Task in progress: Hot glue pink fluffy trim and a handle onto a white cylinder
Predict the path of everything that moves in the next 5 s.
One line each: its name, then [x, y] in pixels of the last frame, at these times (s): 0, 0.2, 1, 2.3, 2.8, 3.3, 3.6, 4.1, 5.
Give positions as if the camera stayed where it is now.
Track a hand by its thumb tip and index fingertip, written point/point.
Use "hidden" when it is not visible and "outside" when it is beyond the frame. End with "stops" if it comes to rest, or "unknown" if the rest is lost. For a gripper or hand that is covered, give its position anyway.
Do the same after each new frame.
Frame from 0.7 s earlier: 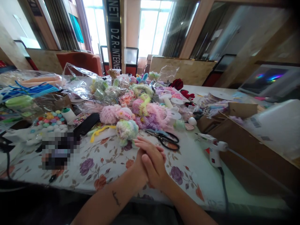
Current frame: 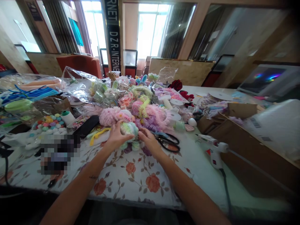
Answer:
green and white fluffy basket with pompoms: [128, 131] [128, 131] [145, 142] [144, 147] [143, 140] [139, 140] [138, 139] [140, 140] [154, 131]
left hand: [132, 135]/[125, 123] [130, 135]/[124, 122] [141, 162]/[137, 133] [142, 151]/[143, 133] [135, 137]/[137, 130] [139, 151]/[132, 128] [136, 148]/[133, 132] [138, 153]/[128, 130] [133, 139]/[137, 135]
right hand: [138, 131]/[138, 129] [135, 133]/[135, 128] [148, 143]/[148, 130] [155, 134]/[147, 141] [147, 135]/[142, 133] [141, 150]/[144, 128] [140, 151]/[146, 128] [139, 155]/[147, 126] [162, 128]/[153, 128]

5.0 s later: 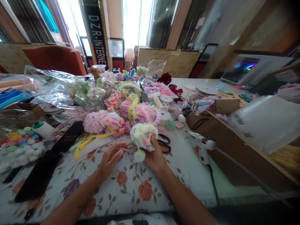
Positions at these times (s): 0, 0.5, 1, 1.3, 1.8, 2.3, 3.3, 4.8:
green and white fluffy basket with pompoms: [143, 136] [144, 137] [125, 150] [126, 152] [126, 158] [128, 154] [139, 139] [141, 134]
white cylinder with pink fluffy trim: [113, 122] [113, 122] [113, 122] [113, 122] [113, 122] [113, 122] [113, 122] [105, 116]
left hand: [122, 149]/[126, 143] [125, 151]/[128, 144] [120, 153]/[123, 137] [118, 152]/[121, 137] [119, 139]/[126, 144] [122, 133]/[131, 136] [111, 129]/[110, 121] [103, 123]/[107, 106]
right hand: [152, 133]/[143, 132] [155, 132]/[141, 136] [125, 164]/[132, 137] [125, 165]/[132, 136] [127, 160]/[125, 144] [131, 150]/[128, 148] [144, 136]/[139, 136] [148, 132]/[141, 132]

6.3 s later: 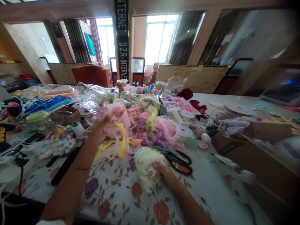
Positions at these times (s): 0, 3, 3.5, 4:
green and white fluffy basket with pompoms: [150, 166] [132, 126] stops
white cylinder with pink fluffy trim: [117, 121] [132, 144] stops
pink fluffy yarn ball: [104, 114] [113, 130] stops
left hand: [111, 115]/[113, 111] [124, 136]/[128, 136] [122, 136]/[127, 134] [123, 137]/[128, 137]
right hand: [153, 162]/[147, 157] [143, 130]/[144, 129] unknown

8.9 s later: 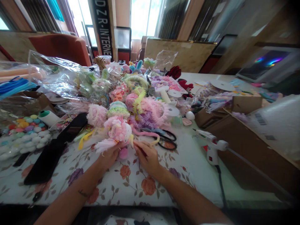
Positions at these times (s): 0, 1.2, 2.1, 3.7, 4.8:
white cylinder with pink fluffy trim: [118, 131] [121, 133] [130, 152] hidden [124, 131]
left hand: [122, 141]/[120, 139] [121, 146]/[123, 140] [125, 155]/[130, 155] unknown
right hand: [137, 147]/[132, 142] [133, 164]/[125, 155] [136, 160]/[127, 149] [143, 146]/[140, 143] [145, 145]/[141, 143]

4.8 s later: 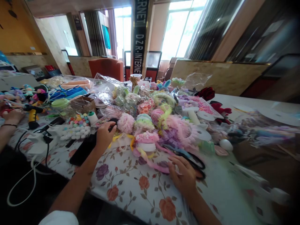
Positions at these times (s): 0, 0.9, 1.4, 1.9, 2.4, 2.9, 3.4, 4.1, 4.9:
green and white fluffy basket with pompoms: [144, 124] [144, 124] [144, 124] [140, 125] [138, 123] [125, 115] [131, 116] stops
pink fluffy yarn ball: [126, 123] [127, 125] [129, 126] [119, 127] stops
left hand: [117, 126]/[116, 124] [125, 114]/[126, 114] [132, 129]/[133, 129] [132, 124]/[137, 115] [139, 125]/[136, 114] [120, 112]/[120, 110] [132, 117]/[128, 111] [146, 122]/[147, 125] [145, 117]/[144, 118]
right hand: [169, 162]/[165, 159] [145, 167]/[141, 170] [147, 165]/[143, 169] [146, 165]/[143, 169] [147, 165]/[145, 170] stops

